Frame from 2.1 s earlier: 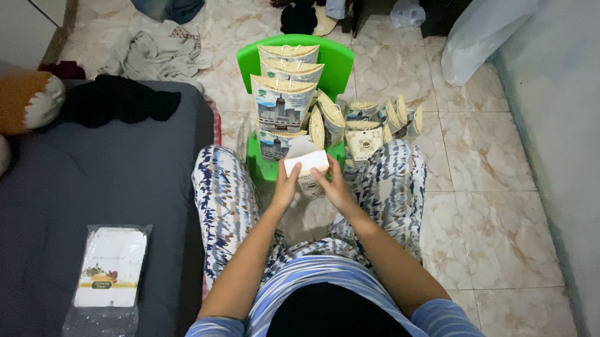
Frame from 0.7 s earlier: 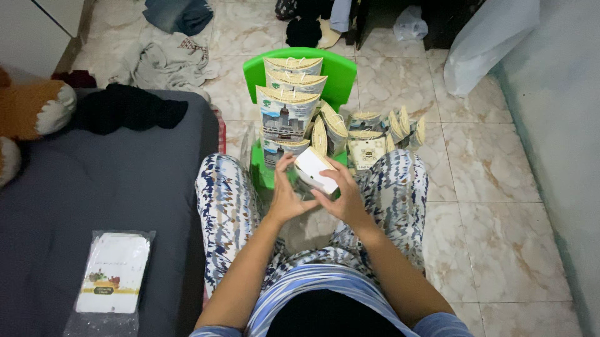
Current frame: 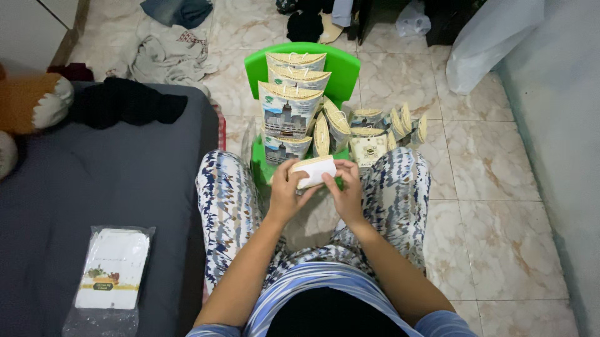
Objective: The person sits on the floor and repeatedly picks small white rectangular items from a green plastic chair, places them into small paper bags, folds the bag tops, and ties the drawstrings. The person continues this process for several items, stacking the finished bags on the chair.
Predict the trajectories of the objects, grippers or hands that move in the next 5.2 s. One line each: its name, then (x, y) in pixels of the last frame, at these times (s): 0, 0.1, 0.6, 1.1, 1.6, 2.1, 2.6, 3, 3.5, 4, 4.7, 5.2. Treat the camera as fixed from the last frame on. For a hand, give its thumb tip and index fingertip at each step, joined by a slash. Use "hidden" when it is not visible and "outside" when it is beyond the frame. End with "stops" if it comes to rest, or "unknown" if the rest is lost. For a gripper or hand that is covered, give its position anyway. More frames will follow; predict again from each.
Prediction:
left hand: (316, 187)/(305, 174) (319, 189)/(308, 177) (319, 190)/(307, 165) (316, 191)/(304, 165) (316, 191)/(306, 165) (314, 189)/(306, 164) (317, 191)/(312, 167) (317, 193)/(315, 169) (324, 190)/(307, 161) (306, 179)/(300, 165) (286, 170)/(294, 167) (285, 177)/(300, 165)
right hand: (324, 176)/(327, 177) (325, 174)/(330, 175) (327, 175)/(332, 177) (326, 176)/(332, 180) (326, 177)/(332, 177) (332, 170)/(331, 173) (330, 176)/(332, 176) (331, 177)/(331, 177) (326, 174)/(342, 152) (318, 179)/(321, 168) (324, 175)/(323, 166) (326, 179)/(326, 169)

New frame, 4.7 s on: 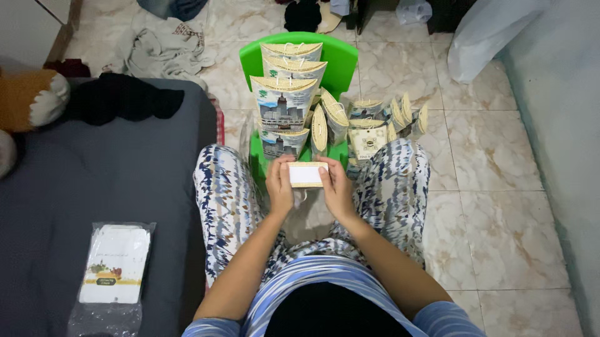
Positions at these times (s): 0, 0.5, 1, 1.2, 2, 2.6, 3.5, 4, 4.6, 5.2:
small printed paper gift bag with cord handle: (307, 175) (305, 169) (305, 168) (304, 169) (302, 168) (300, 155) (313, 162) (310, 162) stops
left hand: (283, 164)/(292, 160) (283, 171)/(298, 158) (284, 173)/(297, 159) (285, 168)/(298, 160) (281, 160)/(288, 156) (263, 157)/(273, 150) (303, 175)/(298, 165) (295, 171)/(292, 165) (294, 172)/(290, 162) (300, 163)/(282, 156)
right hand: (322, 169)/(321, 159) (324, 172)/(324, 162) (324, 171)/(325, 161) (324, 170)/(323, 161) (328, 165)/(334, 148) (326, 165)/(327, 157) (319, 171)/(319, 164) (307, 190)/(318, 190) (319, 172)/(329, 150) (318, 165)/(326, 156)

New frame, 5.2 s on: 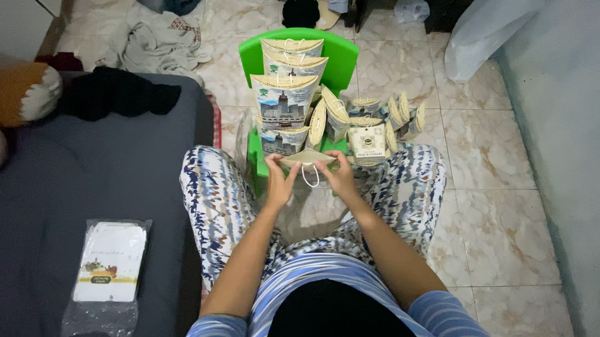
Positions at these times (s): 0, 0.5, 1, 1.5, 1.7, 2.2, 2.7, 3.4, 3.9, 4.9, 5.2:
small printed paper gift bag with cord handle: (307, 162) (303, 165) (305, 166) (306, 165) (305, 166) (308, 167) (303, 167) (304, 163) (310, 164) (311, 174) (311, 175)
left hand: (299, 162)/(281, 154) (286, 158)/(284, 153) (285, 160)/(288, 157) (282, 162)/(287, 158) (283, 161)/(289, 157) (287, 165)/(294, 156) (289, 165)/(294, 161) (298, 173)/(296, 162) (295, 170)/(297, 163) (308, 171)/(305, 162) (303, 170)/(301, 167)
right hand: (318, 164)/(326, 155) (321, 159)/(321, 153) (322, 161)/(323, 159) (327, 160)/(327, 156) (327, 162)/(327, 156) (317, 178)/(317, 146) (317, 169)/(311, 158) (315, 177)/(314, 155) (314, 173)/(317, 164) (313, 167)/(315, 163) (321, 163)/(320, 163)

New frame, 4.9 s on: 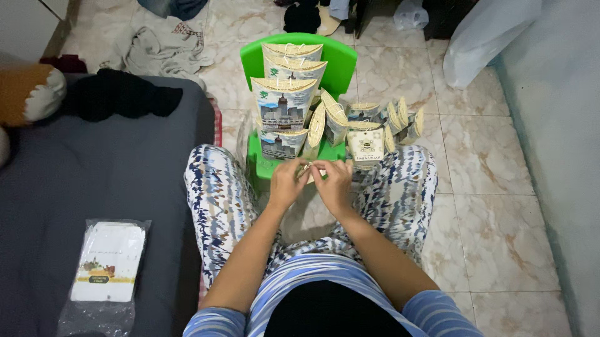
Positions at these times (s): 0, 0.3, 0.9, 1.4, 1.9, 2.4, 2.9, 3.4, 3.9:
small printed paper gift bag with cord handle: (310, 174) (311, 176) (312, 183) (318, 189) (311, 181) (312, 170) (307, 170) stops
left hand: (308, 171)/(305, 163) (303, 170)/(301, 168) (311, 177)/(305, 174) (315, 198)/(312, 169) (305, 186)/(300, 170) (303, 177)/(295, 171) (300, 163)/(288, 151) (288, 158)/(288, 152) (280, 158)/(288, 157)
right hand: (313, 167)/(315, 164) (321, 164)/(320, 163) (317, 171)/(316, 168) (330, 161)/(325, 149) (339, 150)/(331, 144) (322, 163)/(319, 157) (312, 163)/(321, 160) (315, 161)/(320, 160) (328, 159)/(322, 156)

